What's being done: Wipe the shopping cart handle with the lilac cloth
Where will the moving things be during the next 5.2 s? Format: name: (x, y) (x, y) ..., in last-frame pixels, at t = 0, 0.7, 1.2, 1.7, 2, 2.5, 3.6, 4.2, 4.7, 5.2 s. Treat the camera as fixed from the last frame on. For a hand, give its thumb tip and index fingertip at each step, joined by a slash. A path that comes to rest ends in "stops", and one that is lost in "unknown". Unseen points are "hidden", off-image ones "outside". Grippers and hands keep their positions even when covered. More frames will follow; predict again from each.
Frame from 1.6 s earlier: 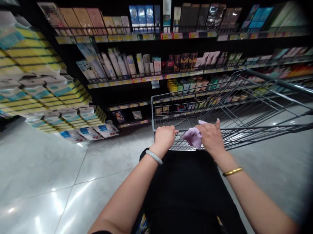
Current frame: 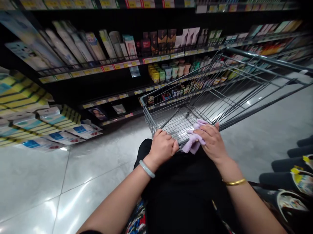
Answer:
lilac cloth: (195, 140) (208, 133) (193, 126) (199, 124) (200, 125) (210, 119) (217, 116) (226, 116) (216, 118) (199, 119)
grey wire shopping cart: (208, 98) (217, 99) (218, 96) (216, 96) (215, 94) (217, 92) (209, 95) (207, 95) (208, 94) (208, 97)
left hand: (176, 141)/(172, 146) (180, 136)/(172, 142) (186, 129)/(175, 131) (196, 120)/(183, 124) (204, 118)/(188, 123) (201, 116)/(185, 121) (191, 115)/(179, 120) (184, 115)/(173, 119) stops
right hand: (198, 136)/(193, 132) (206, 135)/(210, 130) (192, 133)/(192, 131) (199, 128)/(200, 127) (201, 127)/(203, 126) (212, 122)/(215, 121) (219, 118)/(221, 117) (227, 117)/(230, 116) (215, 119)/(217, 118) (198, 122)/(200, 121)

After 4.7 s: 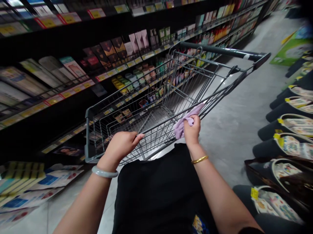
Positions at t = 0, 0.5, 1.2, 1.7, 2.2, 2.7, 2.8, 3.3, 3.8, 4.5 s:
lilac cloth: (186, 122) (168, 131) (155, 143) (149, 153) (140, 166) (146, 170) (150, 169) (180, 163) (185, 164) (169, 162)
grey wire shopping cart: (165, 101) (166, 105) (168, 107) (168, 107) (170, 110) (172, 114) (172, 114) (181, 108) (189, 103) (189, 111)
left hand: (144, 136)/(135, 143) (144, 136)/(135, 143) (149, 137)/(141, 142) (167, 135)/(158, 140) (133, 148)/(129, 154) (136, 144)/(133, 150) (140, 144)/(138, 149) (177, 145)/(172, 149) (168, 142)/(161, 142) (179, 149)/(172, 150)
right hand: (185, 123)/(187, 121) (168, 134)/(169, 133) (155, 146)/(156, 143) unknown

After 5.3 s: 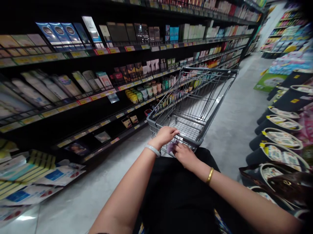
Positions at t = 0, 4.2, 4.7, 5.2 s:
lilac cloth: (171, 148) hidden hidden (180, 134)
grey wire shopping cart: (191, 110) (172, 105) (174, 107) (175, 108)
left hand: (179, 130)/(179, 133) (158, 129)/(157, 135) stops

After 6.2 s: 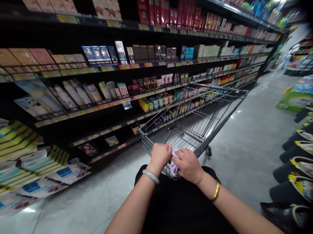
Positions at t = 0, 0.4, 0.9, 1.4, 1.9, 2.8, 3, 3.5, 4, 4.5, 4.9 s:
lilac cloth: (174, 162) (190, 155) (194, 144) (188, 146) (188, 147) (193, 154) (184, 160) (178, 170) (200, 163) (205, 166) (185, 171)
grey wire shopping cart: (188, 127) (182, 127) (183, 123) (185, 123) (189, 125) (192, 128) (191, 128) stops
left hand: (171, 145)/(169, 151) (182, 145)/(180, 150) (171, 143)/(166, 144) (180, 145)/(178, 146) (174, 148)/(168, 150) (179, 155)/(175, 158) (178, 157)/(175, 160) (178, 157)/(174, 162) (180, 157)/(176, 162) stops
right hand: (175, 164)/(173, 160) (190, 158)/(187, 152) (194, 149)/(192, 146) (191, 149)/(187, 144) (192, 150)/(188, 146) (196, 157)/(192, 153) (185, 165)/(181, 164) (181, 169)/(177, 168) (204, 167)/(199, 163) (207, 167)/(204, 162) (189, 170)/(185, 166)

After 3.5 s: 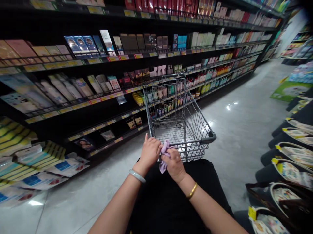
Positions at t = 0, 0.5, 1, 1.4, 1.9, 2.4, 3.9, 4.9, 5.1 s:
lilac cloth: (164, 157) (185, 150) (190, 152) (171, 158) (171, 159) (168, 144) (180, 146) (186, 152) (187, 152)
left hand: (163, 145)/(161, 149) (165, 145)/(163, 149) (166, 145)/(163, 149) (167, 145)/(164, 149) (167, 144)/(165, 148) (167, 144)/(165, 148) (169, 145)/(167, 148) (168, 139)/(169, 137) (170, 136)/(169, 132)
right hand: (167, 156)/(163, 155) (189, 153)/(185, 149) (193, 153)/(190, 148) (175, 156)/(172, 153) (175, 157)/(172, 153) (176, 146)/(169, 140) (183, 145)/(179, 142) (186, 147)/(185, 144) (188, 146)/(185, 144)

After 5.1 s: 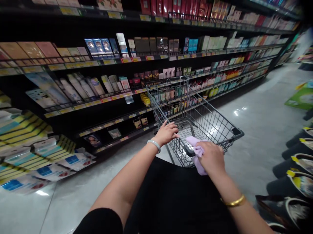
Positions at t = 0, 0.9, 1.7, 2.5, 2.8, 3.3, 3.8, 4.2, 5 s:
lilac cloth: (197, 155) (191, 152) (201, 152) (214, 143) (194, 137) (183, 136) (172, 135) (148, 138) (149, 142)
grey wire shopping cart: (189, 121) (180, 124) (165, 128) (156, 129) (149, 130) (144, 129) (140, 126) (138, 124) (125, 134)
left hand: (180, 138)/(178, 134) (184, 139)/(178, 137) (190, 145)/(182, 143) (195, 145)/(195, 145) (193, 142)/(192, 144) (154, 134)/(148, 137) (151, 133)/(146, 136) (145, 134)/(144, 136) (141, 140)/(137, 144)
right hand: (199, 149)/(196, 147) (193, 150)/(191, 146) (203, 150)/(201, 146) (218, 141)/(214, 138) (197, 142)/(195, 138) (180, 129)/(183, 129) (169, 126)/(172, 128) (141, 126)/(147, 131) (145, 132)/(150, 134)

